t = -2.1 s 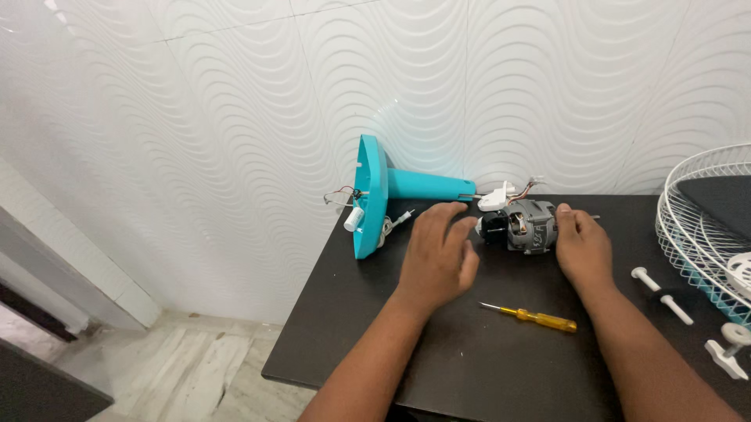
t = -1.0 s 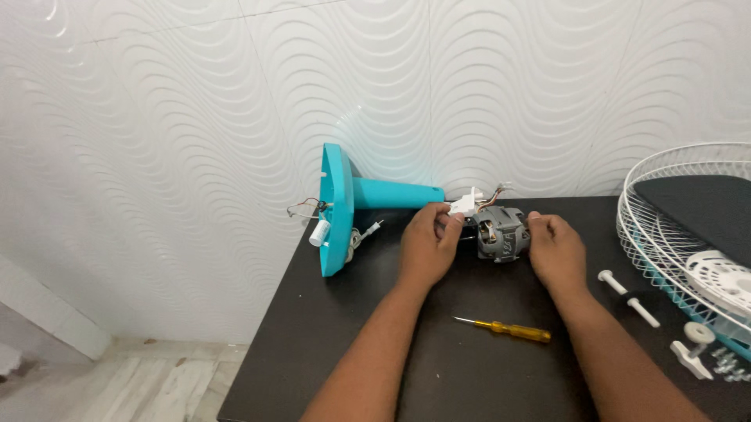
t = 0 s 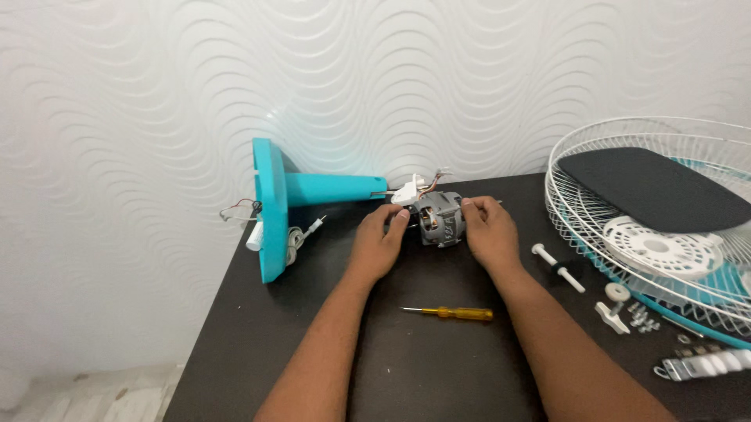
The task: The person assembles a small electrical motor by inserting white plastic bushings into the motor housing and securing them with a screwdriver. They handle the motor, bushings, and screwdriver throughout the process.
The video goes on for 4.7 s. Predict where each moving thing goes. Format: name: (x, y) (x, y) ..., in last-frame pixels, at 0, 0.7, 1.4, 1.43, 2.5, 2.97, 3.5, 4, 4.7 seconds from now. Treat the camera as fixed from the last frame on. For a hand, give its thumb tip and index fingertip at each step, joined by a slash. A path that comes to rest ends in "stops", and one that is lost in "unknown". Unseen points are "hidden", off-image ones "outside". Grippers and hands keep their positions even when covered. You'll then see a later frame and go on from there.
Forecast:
left hand: (405, 213)/(401, 209) (402, 216)/(401, 213) (389, 211)/(388, 211) (390, 211)/(388, 211) (383, 234)/(388, 219) (388, 240)/(393, 224) (385, 223)/(391, 212) (364, 236)/(380, 208) (377, 234)/(379, 203)
right hand: (466, 202)/(469, 208) (463, 201)/(465, 209) (467, 204)/(488, 195) (466, 204)/(487, 196) (463, 205)/(477, 200) stops

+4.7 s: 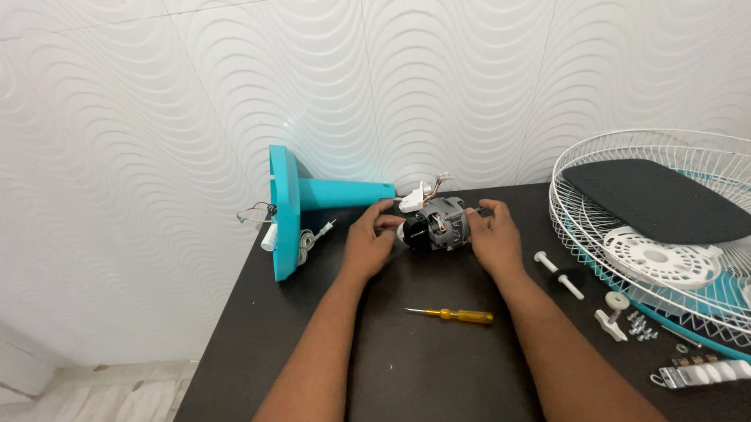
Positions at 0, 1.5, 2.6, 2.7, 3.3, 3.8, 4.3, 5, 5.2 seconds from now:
grey electric fan motor: (441, 224) (444, 218) (451, 225) (452, 223) (452, 228) (459, 224) stops
white plastic pin with black cover plate: (559, 274) (559, 274) (559, 274) (559, 274) (573, 276) (533, 292) (515, 289) (471, 232) (466, 224)
left hand: (389, 232)/(391, 203) (422, 221)/(413, 211) (418, 213)/(407, 199) (416, 212)/(406, 200) (414, 213)/(403, 203) (427, 214)/(416, 198) (477, 279)/(487, 263) (452, 233)/(459, 223) (448, 225)/(453, 216)
right hand: (470, 211)/(483, 204) (490, 239)/(504, 219) (578, 298)/(587, 266) (575, 301)/(584, 271) (578, 314)/(597, 289) (565, 322)/(570, 314) (548, 325)/(552, 311) (620, 317)/(643, 300) (643, 315)/(665, 296)

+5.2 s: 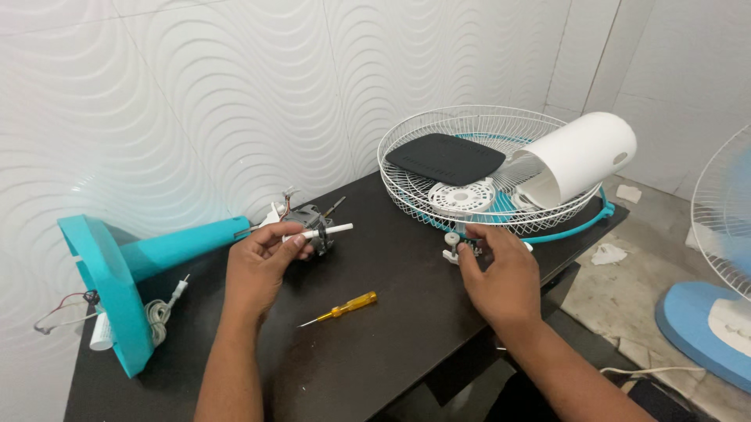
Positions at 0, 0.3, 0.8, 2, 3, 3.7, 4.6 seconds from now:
white plastic pin with black cover plate: (322, 232) (327, 237) (324, 238) (319, 237) (253, 222) (278, 226) (277, 229)
small round white gear bushing: (452, 238) (452, 238) hidden (434, 271) (290, 208) (306, 216) (305, 203)
white wing knob with metal bolt: (451, 256) (451, 256) (433, 262) (414, 270) hidden hidden hidden
left hand: (302, 238)/(305, 228) (309, 242)/(311, 233) (307, 242)/(309, 235) (300, 238)/(303, 229) (228, 235)/(246, 231) (256, 236)/(267, 236) (271, 239)/(284, 245)
right hand: (461, 249)/(468, 229) (459, 252)/(456, 237) (436, 263)/(446, 244) (439, 274)/(431, 249) (291, 223)/(291, 199) (299, 231)/(313, 212) (303, 213)/(298, 196)

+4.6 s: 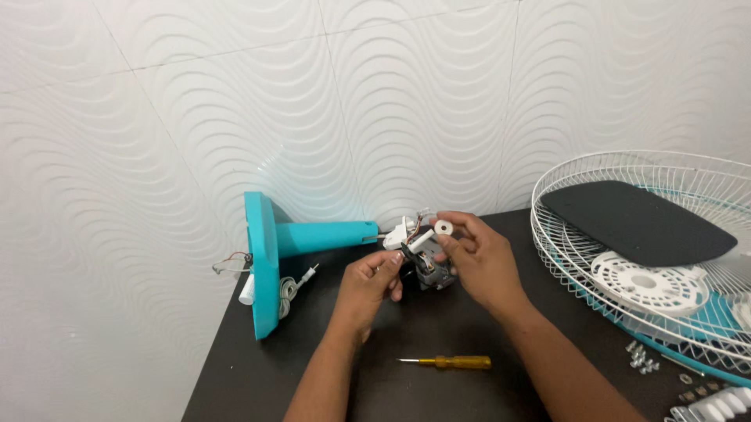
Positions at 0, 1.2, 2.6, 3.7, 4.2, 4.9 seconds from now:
white plastic pin with black cover plate: (410, 250) (410, 249) (417, 250) (417, 263) (419, 282) (408, 288)
small round white gear bushing: (444, 227) (417, 244) (424, 241) (415, 248) (408, 259) (398, 275)
left hand: (400, 255)/(409, 263) (400, 254)/(412, 263) (414, 268)/(419, 236) (409, 269)/(407, 250) (383, 248)/(378, 244) (388, 267)/(384, 252)
right hand: (438, 239)/(437, 218) (437, 240)/(437, 232) (427, 249)/(432, 225) (413, 281)/(414, 244) (428, 288)/(419, 243) (421, 315)/(410, 255)

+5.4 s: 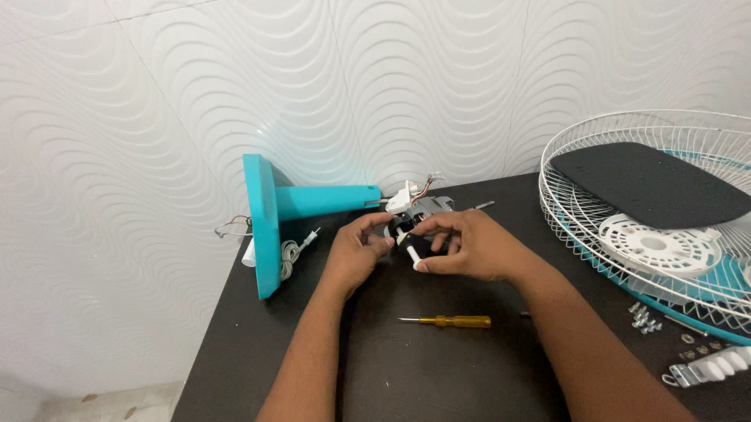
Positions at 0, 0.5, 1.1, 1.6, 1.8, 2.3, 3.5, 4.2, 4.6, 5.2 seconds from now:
grey electric fan motor: (428, 218) (430, 215) (434, 214) (431, 217) (430, 217) (426, 214) (423, 218) (445, 232) (469, 240) (478, 257)
white plastic pin with black cover plate: (411, 249) (411, 242) (410, 239) (409, 241) (407, 240) (404, 234) (407, 239) (407, 243) (404, 238) (403, 233)
left hand: (394, 242)/(393, 219) (395, 244)/(395, 218) (404, 251)/(398, 214) (399, 248)/(396, 215) (398, 243)/(398, 216) (403, 254)/(398, 216) (403, 245)/(400, 213) (406, 249)/(402, 216) (428, 265)/(396, 204) (423, 242)/(395, 198)
right hand: (423, 268)/(418, 238) (423, 258)/(419, 230) (419, 257)/(423, 240) (420, 258)/(422, 234) (418, 258)/(419, 231) (415, 251)/(412, 228) (411, 254)/(416, 244) (454, 203)/(448, 204) outside/(553, 375) outside/(630, 420)

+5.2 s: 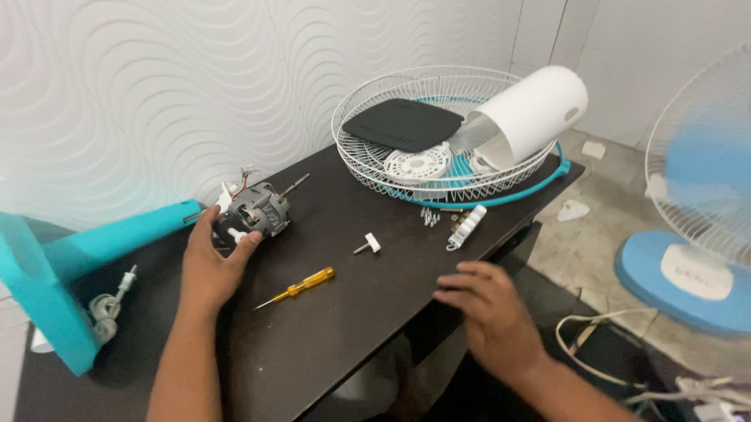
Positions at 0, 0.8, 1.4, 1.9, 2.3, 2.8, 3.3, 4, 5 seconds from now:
white plastic pin with black cover plate: (236, 234) (243, 232) (244, 233) (240, 237) (228, 238) (233, 238) (220, 236) stops
white push-button switch block: (467, 227) (479, 219) (379, 209) (373, 211) stops
left hand: (258, 234)/(213, 205) (264, 233)/(221, 212) (265, 234)/(227, 208) (254, 234)/(225, 212) (244, 239)/(224, 217) (249, 242)/(236, 218) (230, 240)/(222, 213) (232, 240)/(218, 213) (241, 241)/(223, 211)
right hand: (465, 302)/(444, 287) (469, 227)/(497, 190) (385, 227)/(374, 188) (411, 239)/(414, 233) (460, 215)/(461, 202) (447, 231)/(447, 214) (450, 219)/(448, 211) (459, 208)/(451, 202) (445, 216)/(446, 214)

